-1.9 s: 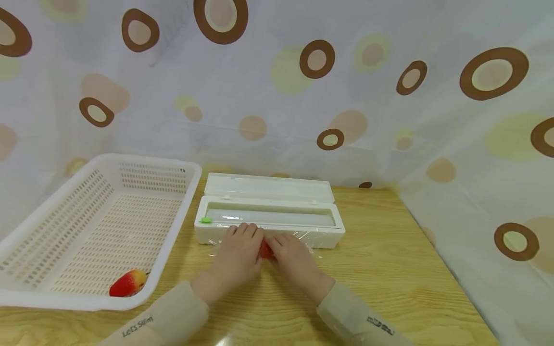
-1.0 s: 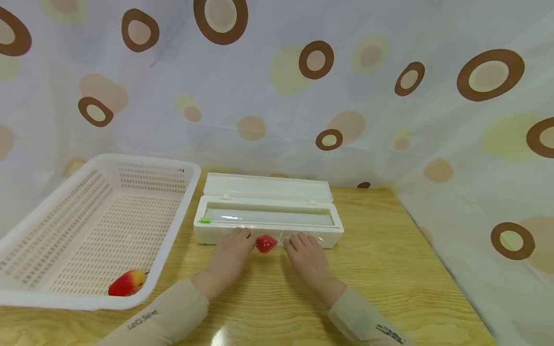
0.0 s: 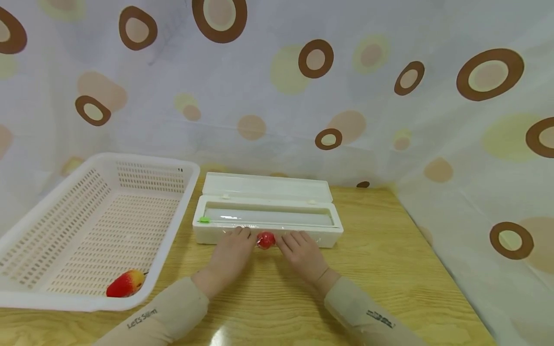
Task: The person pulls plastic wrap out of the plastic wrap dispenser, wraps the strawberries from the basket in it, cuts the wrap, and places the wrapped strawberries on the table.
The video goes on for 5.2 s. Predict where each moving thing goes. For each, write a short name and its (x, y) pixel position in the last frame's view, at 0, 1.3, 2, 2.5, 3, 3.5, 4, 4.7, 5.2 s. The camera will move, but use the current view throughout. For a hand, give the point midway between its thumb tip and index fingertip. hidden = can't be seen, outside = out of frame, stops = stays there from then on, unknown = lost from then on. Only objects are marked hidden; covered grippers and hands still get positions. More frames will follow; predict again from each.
clear plastic wrap sheet: (267, 236) (261, 237) (256, 240) (251, 243) (253, 241) (252, 240) (252, 241) (251, 240) (228, 243)
left hand: (258, 240) (258, 240) (255, 242) (228, 240) (227, 237) (221, 241) (216, 236) (216, 232) (216, 231)
right hand: (285, 236) (274, 238) (270, 241) (270, 242) (273, 240) (273, 238) (272, 238) (270, 231) (229, 217)

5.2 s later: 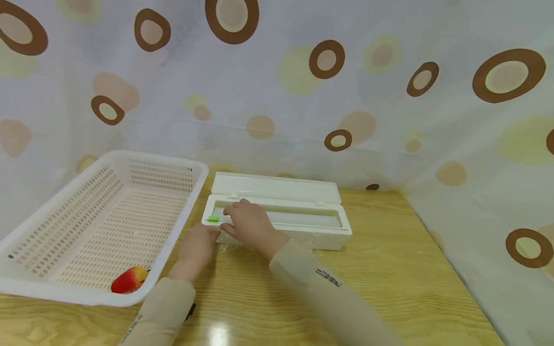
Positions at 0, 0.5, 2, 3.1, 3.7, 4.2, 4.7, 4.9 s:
green sliding cutter: (213, 218) (212, 218) (214, 220) (227, 222) hidden hidden hidden hidden
clear plastic wrap sheet: (232, 245) (232, 249) (231, 247) (236, 246) (241, 248) (254, 248) (259, 249) (262, 249)
right hand: (234, 219) (225, 221) (229, 221) (246, 220) (258, 225) (280, 223) (292, 224) (293, 225)

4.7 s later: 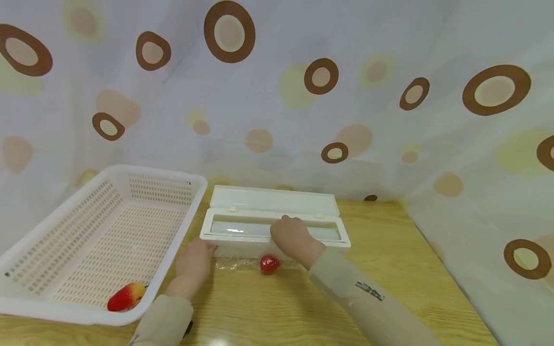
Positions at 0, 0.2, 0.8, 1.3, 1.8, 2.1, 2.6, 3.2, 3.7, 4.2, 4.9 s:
green sliding cutter: hidden hidden hidden (311, 239) (315, 239) (318, 239) (332, 240) (336, 240) (339, 240) (343, 240) (345, 241)
left hand: (220, 248) (219, 248) (219, 248) (219, 247) (218, 247) (218, 247) (219, 248) (219, 248) (219, 247) (219, 248) (221, 260)
right hand: (290, 236) (291, 236) (310, 236) (325, 239) (329, 242) (332, 240) (345, 243) (349, 243) (347, 242) (350, 242) (302, 267)

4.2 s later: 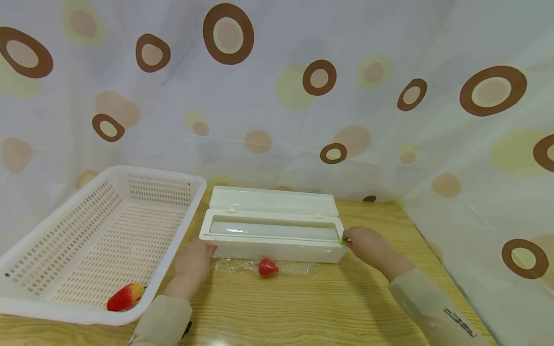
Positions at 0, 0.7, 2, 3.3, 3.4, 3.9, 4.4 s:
red strawberry: (268, 268) (268, 271) (261, 272) (267, 251) (266, 248) (265, 242) (271, 241)
clear plastic wrap sheet: (263, 266) (260, 269) (266, 278) (267, 255) (266, 254) (266, 246) (271, 251)
left hand: (218, 249) (220, 260) (266, 289) (269, 250) (270, 245) (272, 236) (275, 234)
right hand: (349, 242) (301, 267) (287, 273) (279, 258) (277, 256) (271, 256) (273, 255)

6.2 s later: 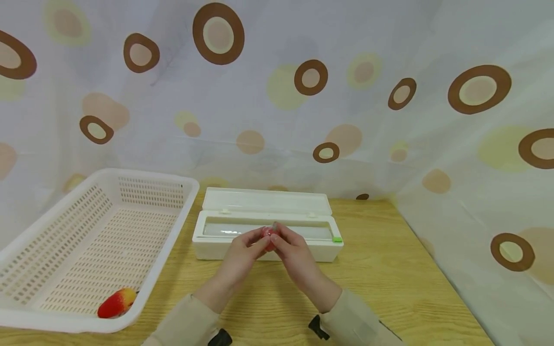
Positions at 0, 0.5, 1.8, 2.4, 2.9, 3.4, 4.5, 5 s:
red strawberry: (270, 238) (269, 239) (363, 228) (354, 246) hidden hidden (357, 250) (357, 250)
clear plastic wrap sheet: (270, 237) (269, 238) (363, 227) (354, 246) hidden hidden (359, 251) (359, 251)
left hand: (277, 230) (273, 231) (238, 233) (233, 236) (233, 231) (231, 232) (229, 226) (229, 222)
right hand: (275, 229) (278, 227) (358, 223) (355, 242) (348, 228) (327, 239) (325, 230) (328, 222)

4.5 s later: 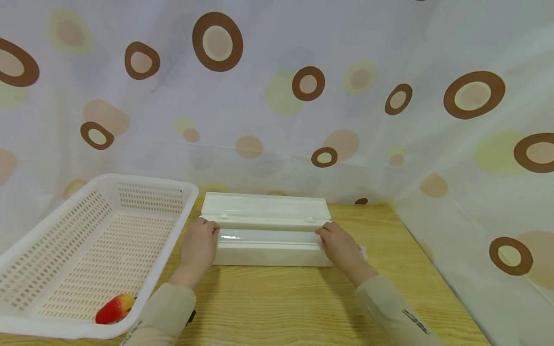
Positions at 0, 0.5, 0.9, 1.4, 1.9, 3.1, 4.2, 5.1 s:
clear plastic wrap sheet: (268, 234) (269, 232) (271, 230) (271, 226) (271, 220) (273, 214) (273, 208) (275, 205)
left hand: (228, 230) (227, 226) (227, 223) (226, 216) (225, 210) (223, 194) (221, 181) (218, 179)
right hand: (324, 234) (326, 227) (328, 223) (331, 216) (332, 211) (337, 199) (343, 189) (352, 185)

